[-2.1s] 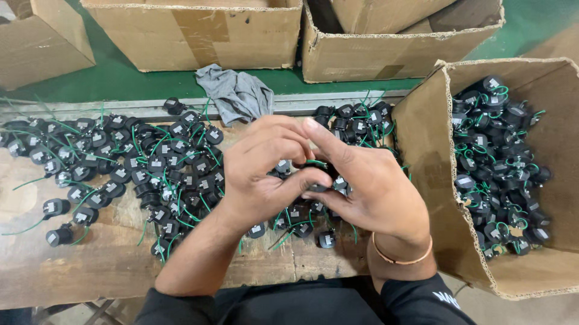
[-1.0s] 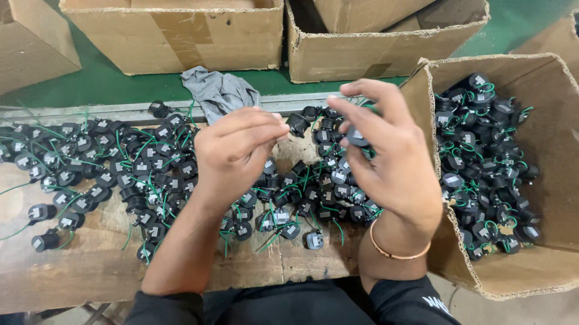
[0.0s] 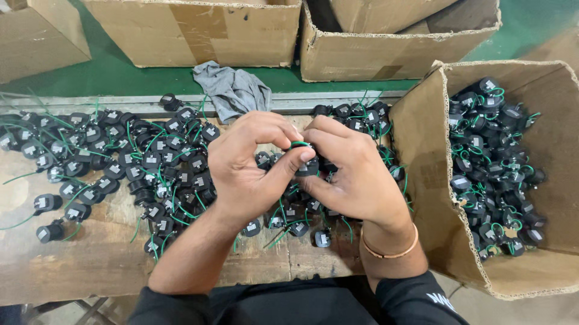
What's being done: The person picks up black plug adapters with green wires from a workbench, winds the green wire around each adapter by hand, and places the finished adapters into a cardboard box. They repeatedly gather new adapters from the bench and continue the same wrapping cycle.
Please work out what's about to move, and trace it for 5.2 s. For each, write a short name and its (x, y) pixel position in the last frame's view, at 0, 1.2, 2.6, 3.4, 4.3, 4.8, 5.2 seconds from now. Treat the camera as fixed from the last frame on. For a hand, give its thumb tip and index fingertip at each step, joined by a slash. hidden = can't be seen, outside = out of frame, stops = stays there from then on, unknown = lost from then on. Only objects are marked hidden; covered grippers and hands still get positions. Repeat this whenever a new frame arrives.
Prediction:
pile of black adapters with green wires: (163, 167) (196, 170) (208, 181) (268, 168) (249, 163) (236, 172) (233, 171)
left hand: (312, 146)/(287, 143) (220, 122)/(209, 102) (166, 277)/(116, 220) (261, 224)/(237, 154) (202, 173)/(180, 137) (28, 196)/(16, 185) (155, 179)/(132, 143)
right hand: (302, 174)/(300, 148) outside/(574, 102) outside/(575, 211) (283, 250)/(268, 234) (271, 267)/(255, 264) (252, 269)/(231, 259) (249, 270)/(230, 258)

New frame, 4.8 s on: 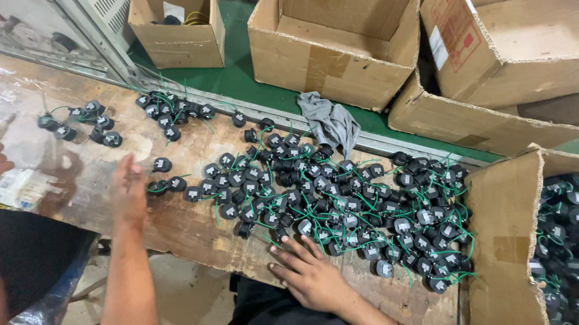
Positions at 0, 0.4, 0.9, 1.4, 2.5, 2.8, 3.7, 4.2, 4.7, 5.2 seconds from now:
pile of black adapters with green wires: (299, 190) (297, 187) (297, 188) (289, 183) (318, 196) stops
black plug adapter with green wire: hidden hidden hidden hidden hidden hidden (361, 187) (385, 174) (450, 176) hidden
left hand: (140, 156)/(131, 145) (241, 173)/(227, 139) (196, 99)/(170, 75) (227, 148)/(218, 125) (307, 180)/(314, 174) (301, 177)/(305, 172) (354, 164)/(359, 159) (355, 176)/(344, 160) (317, 155)/(324, 154) (356, 157)/(365, 152)
right hand: (286, 284)/(271, 267) (284, 285)/(271, 266) (281, 286)/(271, 266) (280, 281)/(270, 260) (382, 202)/(381, 183) (386, 266)/(380, 222) (350, 205)/(350, 178) (378, 186)/(387, 149) (429, 174)/(429, 148) (347, 209)/(353, 169)

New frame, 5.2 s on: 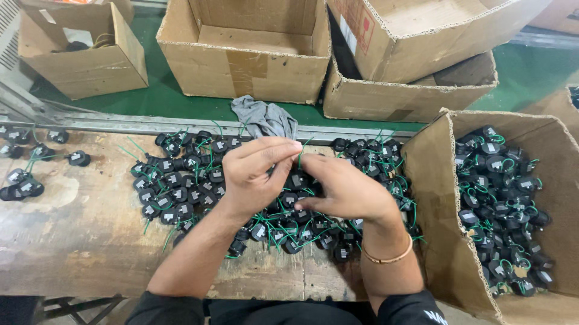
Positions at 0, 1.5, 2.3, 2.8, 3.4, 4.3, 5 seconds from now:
black plug adapter with green wire: (297, 180) (360, 128) hidden hidden hidden hidden hidden
black plug adapter with green wire: hidden hidden (287, 194) (299, 183) (358, 176) (300, 196) (316, 190)
black plug adapter with green wire: hidden hidden hidden hidden hidden (276, 201) (289, 187)
left hand: (291, 152)/(297, 146) (267, 163)/(266, 148) (291, 162)/(287, 155) (301, 191)/(283, 175) (259, 158)/(262, 150) (285, 178)/(294, 165) (295, 180)/(292, 152)
right hand: (298, 204)/(294, 164) (366, 146)/(356, 111) (288, 225)/(270, 175) (298, 201)/(289, 172) (324, 191)/(341, 170) (281, 218)/(273, 179) (294, 202)/(292, 170)

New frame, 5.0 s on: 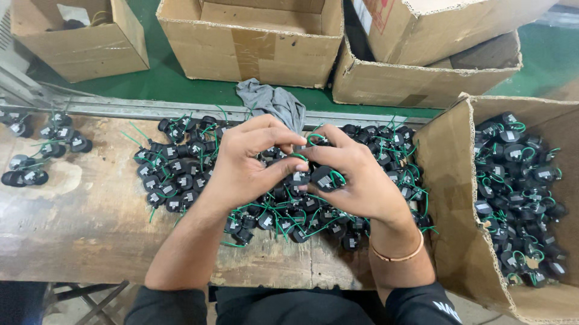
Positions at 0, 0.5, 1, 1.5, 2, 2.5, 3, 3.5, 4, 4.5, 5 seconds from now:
black plug adapter with green wire: (326, 179) (409, 148) (382, 131) (304, 158) (330, 165) (451, 102) hidden hidden hidden hidden hidden
black plug adapter with green wire: (299, 175) (378, 134) (361, 110) (283, 145) (311, 145) (424, 95) hidden hidden hidden hidden hidden
black plug adapter with green wire: hidden hidden hidden (258, 163) (282, 159) (404, 116) hidden hidden hidden hidden hidden
black plug adapter with green wire: hidden hidden hidden hidden hidden hidden hidden (284, 168) (305, 167) (287, 180) (312, 158)
left hand: (304, 168)/(302, 139) (252, 147)/(263, 143) (255, 134)/(260, 122) (257, 132)/(247, 124) (280, 151)/(267, 125) (274, 144)/(270, 122) (259, 145)/(263, 142) (270, 145)/(281, 144) (287, 153)/(293, 148) (300, 159)/(300, 140) (313, 170)/(305, 156)
right hand: (303, 191)/(302, 158) (370, 158)/(373, 123) (361, 128)/(352, 97) (284, 172)/(269, 134) (294, 170)/(303, 132) (442, 119)/(447, 92) (570, 125)/(543, 122) (458, 121)/(480, 72) (293, 195)/(288, 155) (285, 196)/(287, 169) (306, 172)/(307, 144)

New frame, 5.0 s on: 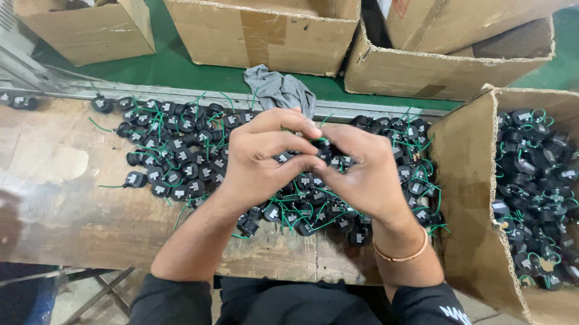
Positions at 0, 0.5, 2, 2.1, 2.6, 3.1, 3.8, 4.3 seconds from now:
black plug adapter with green wire: (321, 151) (387, 134) hidden hidden hidden hidden hidden hidden
black plug adapter with green wire: hidden hidden (380, 135) (398, 130) (363, 136) (333, 158) (398, 130) (394, 132)
black plug adapter with green wire: hidden hidden hidden hidden (283, 140) (313, 158) (425, 147) (420, 147)
left hand: (322, 163)/(314, 149) (278, 137)/(273, 117) (299, 167)/(292, 154) (289, 183)/(300, 167) (271, 134)/(284, 125) (302, 151)/(298, 140) (293, 193)/(304, 175) (279, 138)/(289, 135)
right hand: (314, 165)/(317, 135) (354, 132)/(383, 89) (350, 151)/(367, 98) (368, 139)/(376, 98) (329, 168)/(334, 112) (299, 181)/(304, 149) (371, 140)/(408, 132) (370, 137)/(393, 128)

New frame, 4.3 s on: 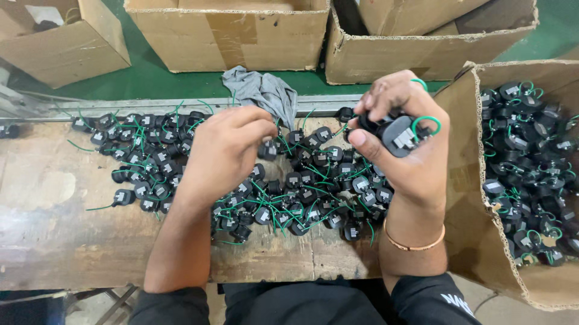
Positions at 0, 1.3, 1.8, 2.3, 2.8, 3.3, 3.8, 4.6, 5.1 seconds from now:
black plug adapter with green wire: (399, 136) (367, 152) (440, 122) (452, 126) (339, 126) (333, 141) (314, 172) (561, 83) hidden
black plug adapter with green wire: (268, 149) (332, 142) (419, 98) (434, 101) (314, 109) (310, 117) (296, 149) (534, 61) hidden
black plug adapter with green wire: hidden hidden hidden (274, 149) (271, 171) (286, 139) (270, 161) (504, 84) hidden
left hand: (262, 140)/(271, 136) (289, 133)/(281, 117) (277, 150)/(288, 137) (268, 150)/(268, 146) (251, 144)/(253, 148) (267, 143)/(267, 129) (274, 153)/(259, 146) (271, 146)/(299, 128) (281, 148)/(286, 144)
right hand: (347, 131)/(370, 119) (317, 169)/(322, 133) (409, 120)/(408, 85) (426, 126)/(421, 91) (314, 130)/(306, 96) (294, 156)/(296, 110) (277, 178)/(284, 136) (542, 82)/(571, 64) outside

